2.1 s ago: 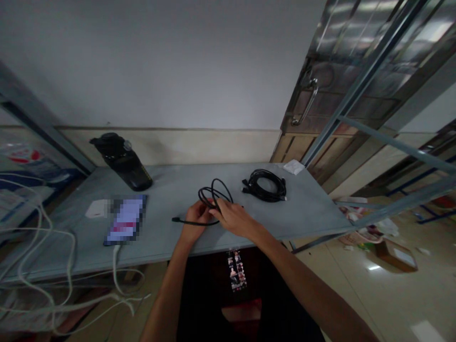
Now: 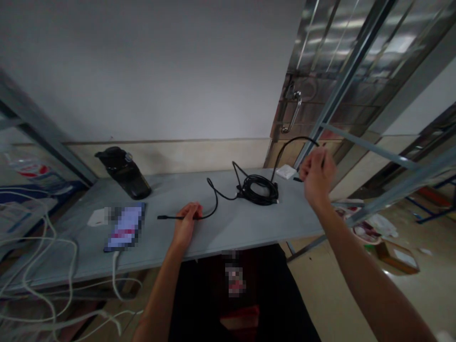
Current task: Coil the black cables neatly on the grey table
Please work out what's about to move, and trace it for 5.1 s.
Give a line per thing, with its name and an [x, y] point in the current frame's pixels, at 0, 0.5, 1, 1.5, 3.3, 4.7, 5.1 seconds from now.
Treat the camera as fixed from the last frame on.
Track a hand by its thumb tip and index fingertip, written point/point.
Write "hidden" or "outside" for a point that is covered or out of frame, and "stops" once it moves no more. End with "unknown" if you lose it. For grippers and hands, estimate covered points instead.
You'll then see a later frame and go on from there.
black cable: [235, 188] [253, 181] [204, 202] [202, 201] [202, 202] [195, 201] [195, 201]
left hand: [198, 202]/[200, 214] [201, 204]/[201, 209] [193, 201]/[199, 201] unknown
right hand: [320, 146]/[309, 162] [417, 117]/[383, 136] [215, 204]/[212, 204] [201, 220]/[198, 217] [210, 220]/[199, 214] [257, 203]/[257, 197] [259, 201]/[259, 197]

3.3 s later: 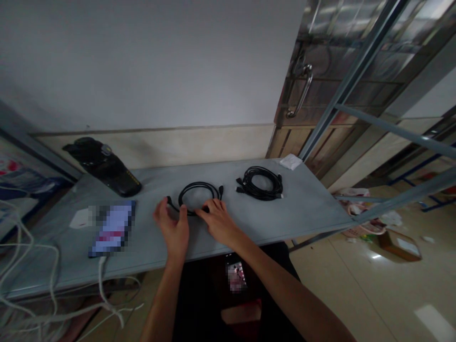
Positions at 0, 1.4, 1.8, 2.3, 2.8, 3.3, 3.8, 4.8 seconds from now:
black cable: hidden [260, 180] [260, 180] [262, 180] [285, 155] [213, 203] [196, 214] [276, 185]
left hand: [185, 205]/[173, 198] [200, 209]/[205, 202] [212, 212]/[214, 201] [213, 212]/[214, 201] [223, 219]/[217, 202] [209, 215]/[210, 208] unknown
right hand: [207, 218]/[194, 212] [259, 198]/[259, 192] [261, 197]/[261, 192] [273, 191]/[274, 194] [294, 172]/[289, 179] [217, 213]/[218, 221] [214, 217]/[211, 225] [451, 156]/[403, 171]

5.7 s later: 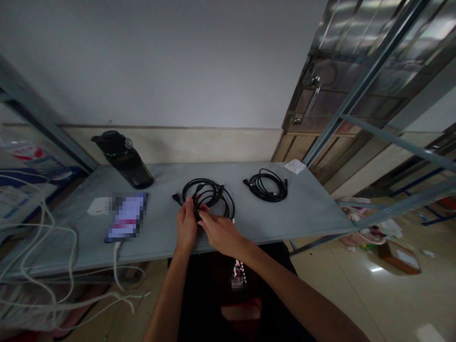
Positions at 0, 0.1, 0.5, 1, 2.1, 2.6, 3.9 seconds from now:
black cable: [214, 203] [215, 203] [213, 200] [198, 189] [197, 194] stops
black cable: [267, 184] [267, 184] [267, 184] [267, 184] [267, 184] [270, 187] [246, 189]
right hand: [199, 225]/[195, 214] [201, 225]/[197, 210] [203, 228]/[195, 213] [209, 206]/[203, 206] [264, 201]/[263, 192] [265, 199]/[266, 200] unknown

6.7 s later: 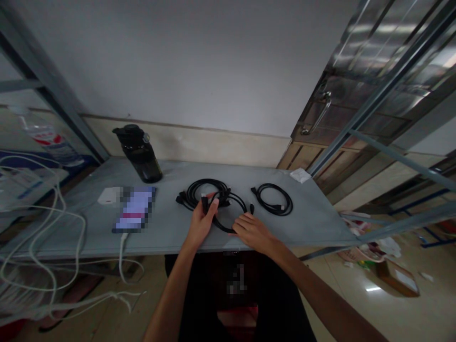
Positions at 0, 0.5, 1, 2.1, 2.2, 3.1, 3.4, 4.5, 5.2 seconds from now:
black cable: [229, 211] [213, 170] [207, 188] stops
black cable: [274, 199] [274, 199] [274, 199] [274, 199] [274, 199] [278, 200] [278, 201] [244, 213] [246, 214]
left hand: [218, 200]/[216, 195] [209, 196]/[216, 211] [207, 198]/[210, 207] [230, 210]/[229, 214] [230, 208]/[228, 213] [230, 208]/[227, 215] [229, 207]/[227, 214] [231, 207]/[227, 219] [233, 219]/[227, 222]
right hand: [229, 234]/[236, 232] [212, 193]/[215, 194] [210, 212]/[208, 204] [269, 210]/[270, 208] [268, 210]/[269, 209] [270, 209]/[273, 209] [271, 208]/[274, 208] [228, 234]/[234, 229] [231, 233]/[234, 229]

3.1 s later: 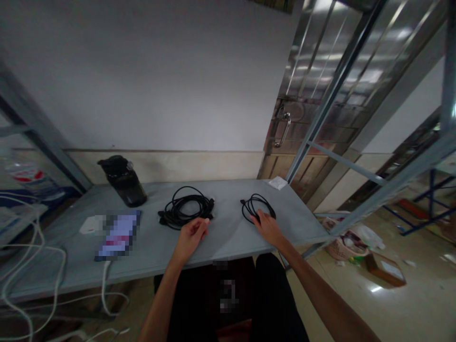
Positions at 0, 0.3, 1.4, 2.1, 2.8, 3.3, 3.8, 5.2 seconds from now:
black cable: [258, 208] [258, 208] [225, 224] [227, 224] [229, 222] [224, 219] [275, 196] [218, 221]
left hand: [209, 220]/[209, 227] [209, 219]/[209, 227] [210, 219]/[209, 231] [213, 229]/[208, 234] [217, 228]/[211, 235] [199, 217]/[198, 226] [195, 214]/[199, 219] [204, 221]/[204, 217]
right hand: [251, 217]/[255, 217] [251, 216]/[255, 216] [211, 246]/[217, 241] [214, 244]/[218, 241] [216, 241]/[220, 240] [250, 214]/[242, 224] [411, 171]/[384, 178] [215, 245]/[199, 234]

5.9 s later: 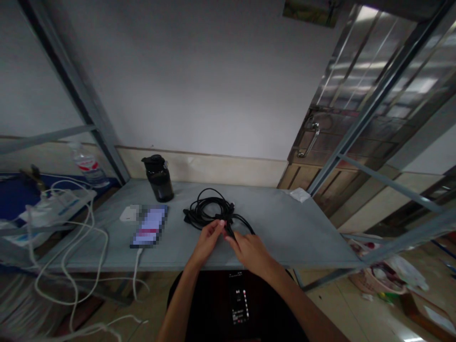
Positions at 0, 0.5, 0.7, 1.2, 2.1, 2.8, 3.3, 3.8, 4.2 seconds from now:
black cable: [239, 225] [217, 192] [210, 207] [227, 212] [260, 216] stops
left hand: [225, 222]/[228, 230] [219, 219]/[220, 234] [215, 218]/[216, 234] [218, 218]/[219, 233] [221, 217]/[219, 230] [225, 220]/[223, 234] stops
right hand: [227, 240]/[231, 240] [212, 206]/[215, 206] [207, 222]/[207, 220] [224, 237]/[229, 227] [294, 207]/[288, 214] [295, 207]/[292, 219] stops

